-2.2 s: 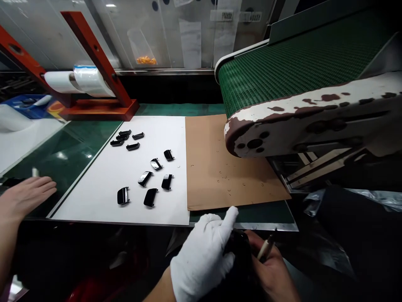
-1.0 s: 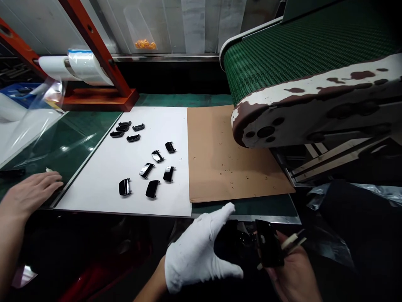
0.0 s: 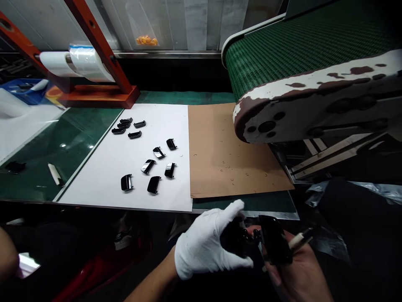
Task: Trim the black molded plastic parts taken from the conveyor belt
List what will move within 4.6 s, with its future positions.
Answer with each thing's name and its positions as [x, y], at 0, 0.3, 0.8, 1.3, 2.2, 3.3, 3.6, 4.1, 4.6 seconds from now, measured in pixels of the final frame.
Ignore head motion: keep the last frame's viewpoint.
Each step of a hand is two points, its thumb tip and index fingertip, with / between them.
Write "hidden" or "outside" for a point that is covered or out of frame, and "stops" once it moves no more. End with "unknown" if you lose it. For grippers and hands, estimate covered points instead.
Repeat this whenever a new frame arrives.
glossy black molded plastic part: [233, 237] [232, 246] [234, 243] [232, 241] [216, 216] [208, 181] stops
glossy black molded plastic part: [275, 241] [281, 247] hidden hidden [274, 225] [242, 233] [240, 233] [234, 237] [237, 232]
black plastic runner sprue: [254, 237] [256, 245] hidden hidden [267, 248] [265, 234] [260, 229] [247, 232] [249, 228]
trimming knife with pale handle: [298, 241] [291, 227] hidden hidden [304, 234] [282, 226] [285, 227] [276, 235] [278, 232]
left hand: [251, 270]/[247, 200] [256, 271]/[239, 209] [271, 273]/[229, 206] [250, 262]/[246, 217] [234, 234]/[227, 190] [265, 274]/[250, 193] [259, 258]/[247, 196] [248, 244]/[242, 209] [247, 238]/[244, 208]
right hand: [268, 239]/[250, 234] [261, 237]/[252, 242] unknown

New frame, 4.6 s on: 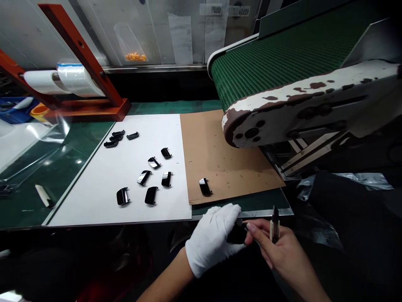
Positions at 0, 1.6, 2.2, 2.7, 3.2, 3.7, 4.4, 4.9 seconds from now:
glossy black molded plastic part: [237, 233] [242, 245] [230, 251] [234, 259] [235, 258] [234, 256] [234, 252] [233, 246]
trimming knife with pale handle: [274, 228] [399, 213] [276, 234] [253, 240] [251, 241] [250, 243] [251, 245] [253, 251]
left hand: [247, 238]/[241, 209] [261, 263]/[259, 225] [258, 278]/[236, 207] [267, 294]/[239, 209] [268, 292]/[241, 208] [265, 282]/[241, 210] [264, 276]/[238, 208] [255, 268]/[236, 207]
right hand: [246, 224]/[245, 233] [366, 212]/[368, 207] [286, 242]/[266, 232] outside/[258, 254] outside/[259, 258] outside/[255, 252] [256, 301]/[258, 255] [252, 287]/[259, 257]

